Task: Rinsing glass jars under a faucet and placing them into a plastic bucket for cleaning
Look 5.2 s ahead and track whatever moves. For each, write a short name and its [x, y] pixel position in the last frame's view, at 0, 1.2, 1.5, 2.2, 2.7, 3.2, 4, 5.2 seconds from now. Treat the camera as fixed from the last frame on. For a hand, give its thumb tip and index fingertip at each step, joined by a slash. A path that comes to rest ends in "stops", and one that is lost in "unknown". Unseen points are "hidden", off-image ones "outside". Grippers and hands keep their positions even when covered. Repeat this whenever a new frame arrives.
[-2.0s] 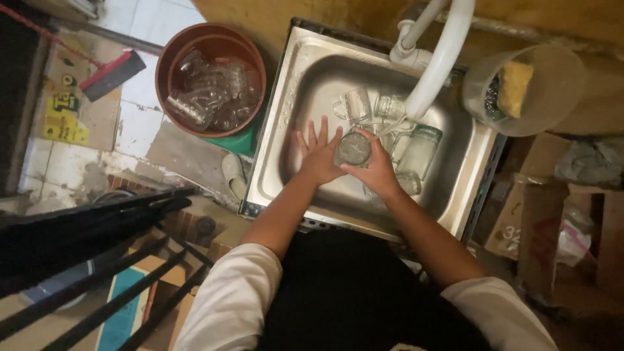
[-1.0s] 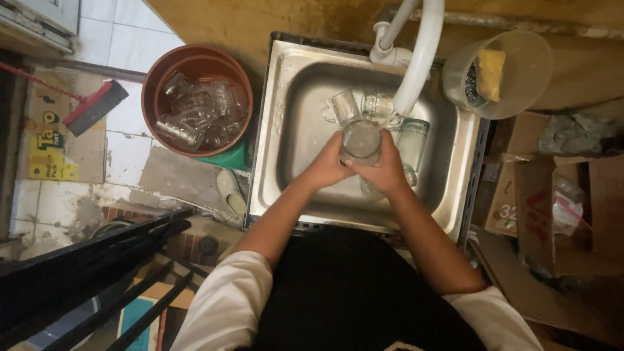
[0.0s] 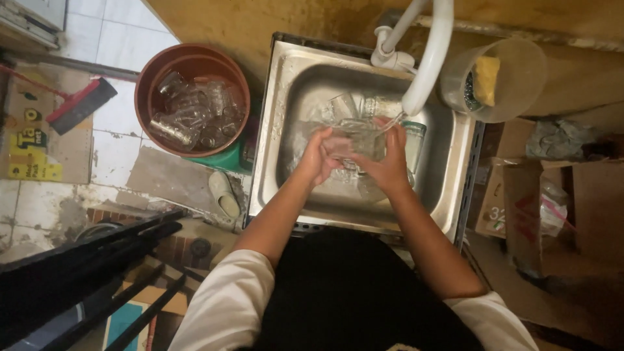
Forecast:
tall clear glass mug: [353, 139] [344, 147] [319, 149] [306, 143] [328, 125] [325, 131] [333, 140] [337, 128]
white faucet lever: hidden [411, 69] [411, 69] [411, 69] [416, 62] [410, 61] [418, 52] [414, 47]
left hand: [326, 125]/[349, 138] [323, 129]/[331, 150] [308, 128]/[312, 140] [304, 132]/[319, 139] [321, 116]/[342, 124] [317, 119]/[340, 127] [324, 119]/[336, 125] [314, 130]/[320, 115]
right hand: [349, 156]/[374, 120] [326, 160]/[350, 130] [303, 169]/[331, 143] [344, 160]/[334, 147] [427, 78]/[424, 61] [416, 68]/[410, 59] [428, 46]/[422, 47] [318, 146]/[336, 136]

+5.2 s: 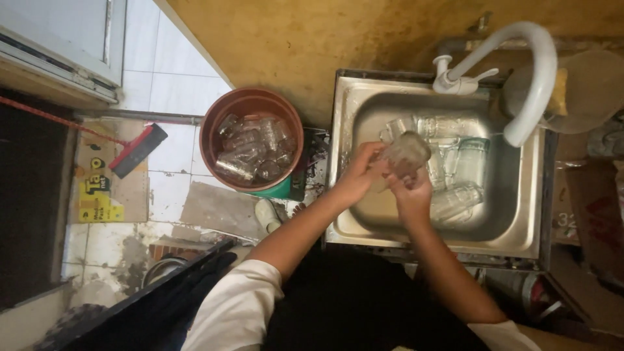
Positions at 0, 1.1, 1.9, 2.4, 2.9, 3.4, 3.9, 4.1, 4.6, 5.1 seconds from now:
tall clear glass mug: [406, 156] [381, 162] [269, 148] [242, 143] [233, 133] [230, 136] [245, 118] [257, 111] stops
left hand: [385, 161]/[387, 145] [381, 155]/[357, 114] [245, 134]/[245, 136] [224, 139]/[219, 140] [221, 142]/[211, 137] [212, 141]/[205, 141] [231, 124]/[223, 120] [238, 116]/[234, 110] [245, 117]/[239, 111] [239, 125]/[235, 116]
right hand: [387, 174]/[403, 163] [379, 182]/[409, 169] [262, 170]/[272, 132] [246, 127]/[262, 129] [235, 127]/[244, 113] [233, 130]/[248, 121] [254, 109]/[264, 107] [268, 104]/[281, 106] [270, 102]/[282, 110] [264, 102]/[278, 111]

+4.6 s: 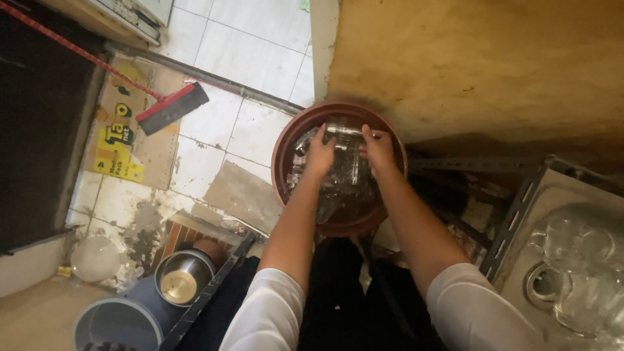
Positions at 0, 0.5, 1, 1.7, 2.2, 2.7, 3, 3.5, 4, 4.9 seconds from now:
ribbed clear glass: hidden hidden [316, 181] [321, 177] [327, 155] stops
clear drinking glass: hidden hidden hidden hidden hidden hidden hidden [347, 196] [330, 198] [316, 195]
left hand: [334, 140]/[324, 126] [325, 149]/[320, 134] [312, 190]/[298, 180] [297, 153]/[298, 154] [321, 180]/[306, 157] [324, 185]/[308, 171] [324, 186]/[307, 171] [319, 207]/[301, 181] [301, 213]/[298, 193] [309, 217]/[303, 195]
right hand: [365, 123]/[370, 132] [361, 126]/[369, 136] [362, 166]/[375, 160] [319, 196]/[326, 164] [338, 169]/[338, 143] [341, 172]/[337, 147] [355, 171]/[374, 155] [353, 202]/[365, 181] [323, 207]/[343, 190] [302, 215]/[315, 193]

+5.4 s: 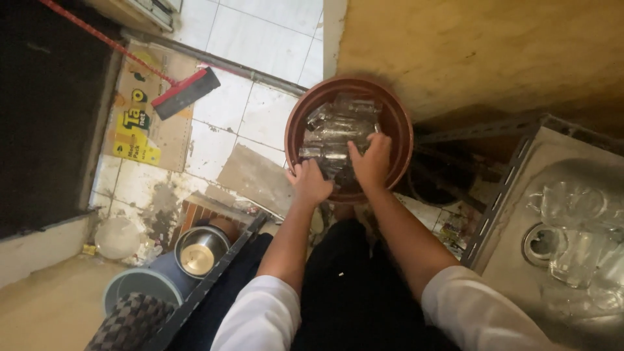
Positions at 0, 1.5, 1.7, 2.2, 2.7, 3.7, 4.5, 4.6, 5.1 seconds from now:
clear drinking glass: [358, 151] [378, 138] [377, 137] [376, 138] [376, 140] hidden [374, 146] stops
left hand: [330, 181]/[316, 167] [377, 147]/[372, 143] [377, 149]/[371, 146] [383, 149]/[374, 139] [355, 148]/[352, 136] [394, 202]/[390, 179] [592, 292]/[595, 259] [604, 288]/[613, 257] outside
right hand: [349, 145]/[369, 141] [373, 148]/[402, 145] [387, 160]/[391, 160] [391, 161]/[393, 160] [379, 143]/[383, 147] [400, 229]/[400, 187] [585, 317]/[599, 266] [604, 317]/[621, 265] outside

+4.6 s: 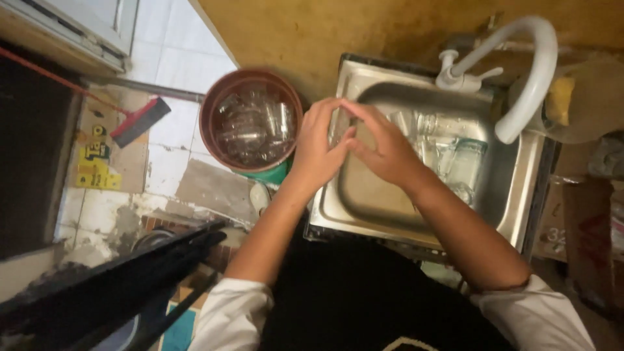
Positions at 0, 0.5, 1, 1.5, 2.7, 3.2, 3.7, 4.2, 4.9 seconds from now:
small clear glass mug: [403, 123] [403, 123] [403, 123] [403, 123] [403, 123] [403, 123] [402, 126] [403, 149] [408, 169]
left hand: [354, 131]/[346, 103] [422, 141]/[430, 109] [407, 172]/[408, 134] [397, 180]/[389, 137] [395, 171]/[381, 131] [395, 167]/[385, 133] [397, 149]/[393, 116] [403, 170]/[394, 141] [415, 198]/[405, 149]
right hand: [346, 142]/[344, 104] [419, 153]/[430, 115] [402, 174]/[408, 144] [406, 177]/[408, 143] [409, 165]/[422, 139] [407, 166]/[423, 138] [405, 164]/[419, 135] [402, 166]/[416, 141] [393, 186]/[418, 155]

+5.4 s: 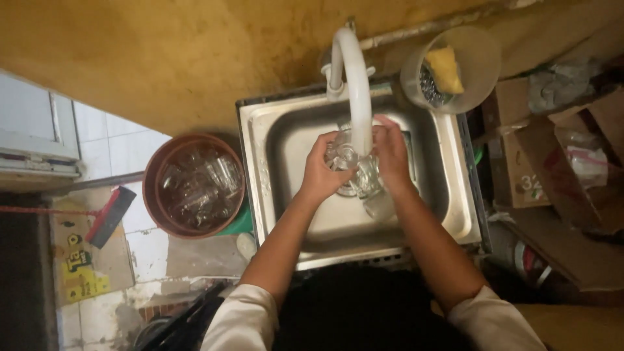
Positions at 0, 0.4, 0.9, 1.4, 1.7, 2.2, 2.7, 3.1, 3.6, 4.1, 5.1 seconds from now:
small clear glass mug: [341, 157] [339, 130] [340, 143] [342, 151] [345, 162] [348, 176] stops
white faucet lever: [370, 72] [370, 77] [368, 86] [357, 91] hidden hidden hidden hidden hidden hidden hidden
left hand: [356, 167]/[342, 135] [353, 144]/[340, 113] [356, 156]/[342, 126] [355, 163]/[342, 134] [351, 176]/[340, 144] [360, 196]/[343, 164] [353, 198]/[334, 172] [349, 196]/[332, 174] [352, 196]/[332, 172] [344, 190]/[334, 171] [328, 177]/[324, 165]
right hand: [383, 129]/[377, 117] [383, 69]/[365, 78] [371, 70]/[361, 74] [365, 89]/[360, 77] [378, 110]/[381, 102] [338, 195]/[361, 156] [336, 198]/[354, 164] [337, 196]/[353, 164] [337, 192]/[353, 157] [344, 188]/[354, 160] [341, 185]/[354, 165]

